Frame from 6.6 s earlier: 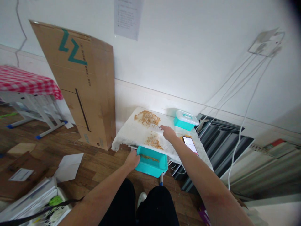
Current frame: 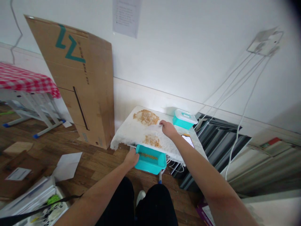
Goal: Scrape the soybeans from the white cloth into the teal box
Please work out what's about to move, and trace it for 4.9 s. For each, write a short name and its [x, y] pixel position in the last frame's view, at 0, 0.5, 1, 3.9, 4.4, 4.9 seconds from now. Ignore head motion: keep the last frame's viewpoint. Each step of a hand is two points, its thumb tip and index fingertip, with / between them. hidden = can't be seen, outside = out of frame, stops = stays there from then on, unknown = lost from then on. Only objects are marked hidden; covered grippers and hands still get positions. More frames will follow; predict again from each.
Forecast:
white slotted scraper: [155, 127] [153, 129] [152, 131] [164, 130] [140, 138] [146, 143]
right hand: [164, 127]/[159, 126] [161, 131]/[158, 129] [160, 132]/[157, 130] [167, 136]/[167, 131] [144, 135]/[142, 131] [151, 138]/[149, 135]

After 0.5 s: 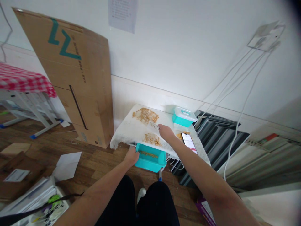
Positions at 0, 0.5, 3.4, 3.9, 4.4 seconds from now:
white slotted scraper: [153, 127] [151, 130] [164, 128] [140, 137] [146, 141]
right hand: [161, 129]/[158, 127] [160, 130]/[157, 128] [167, 134]/[167, 129] [143, 133]/[142, 129] [151, 137]/[149, 133]

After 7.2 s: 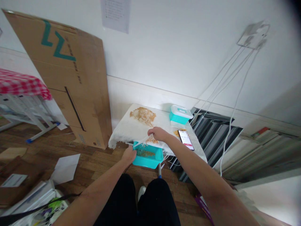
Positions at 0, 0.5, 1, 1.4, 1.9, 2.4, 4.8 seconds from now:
white slotted scraper: [143, 140] [148, 128] [160, 128] [157, 130] [155, 133] [155, 134] [139, 135]
small pile of soybeans: [151, 139] [151, 139] [151, 139] [151, 139] [151, 139] [149, 139] [148, 154]
right hand: [156, 135]/[148, 136] [160, 128]/[154, 125] [166, 134]/[164, 129] [163, 136]/[160, 131] [161, 138]/[158, 133] [162, 140]/[159, 135] [147, 131]/[140, 131]

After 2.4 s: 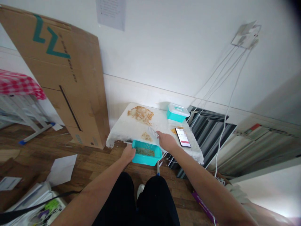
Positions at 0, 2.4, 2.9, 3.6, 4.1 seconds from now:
white slotted scraper: [152, 132] [137, 133] [140, 139] [153, 129] [156, 131]
small pile of soybeans: [147, 137] [146, 152] stops
right hand: [160, 138]/[157, 133] [144, 129]/[138, 130] [152, 134]/[145, 135] [164, 131]/[160, 126] [162, 135]/[159, 132]

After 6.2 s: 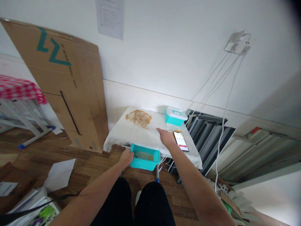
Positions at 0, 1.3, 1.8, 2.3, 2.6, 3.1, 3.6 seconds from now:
open teal plastic box: [144, 157] hidden [141, 162] [140, 166] [140, 168] [154, 151] [164, 137]
white slotted scraper: [153, 132] [157, 146] [153, 156] [153, 158] [152, 160] [169, 145] [174, 133]
small pile of soybeans: [144, 156] hidden [139, 162] [139, 164] [139, 166] [154, 149] [162, 136]
right hand: [160, 134]/[156, 130] [164, 142]/[161, 139] [163, 150]/[159, 154] [163, 153]/[159, 155] [163, 154]/[160, 158] [181, 140]/[177, 143] [183, 129]/[179, 130]

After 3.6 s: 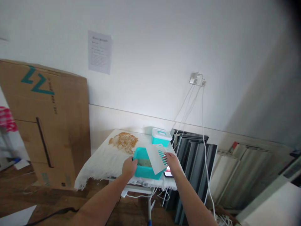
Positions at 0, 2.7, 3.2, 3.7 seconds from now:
white slotted scraper: [157, 158] [112, 146] [106, 143] [99, 140]
large pile of soybeans: [124, 142] [118, 142] stops
left hand: [134, 160]/[135, 163] [106, 156]/[106, 158] [103, 155]/[105, 156] [99, 156]/[100, 157]
right hand: [165, 153]/[162, 154] [120, 144]/[115, 145] unknown

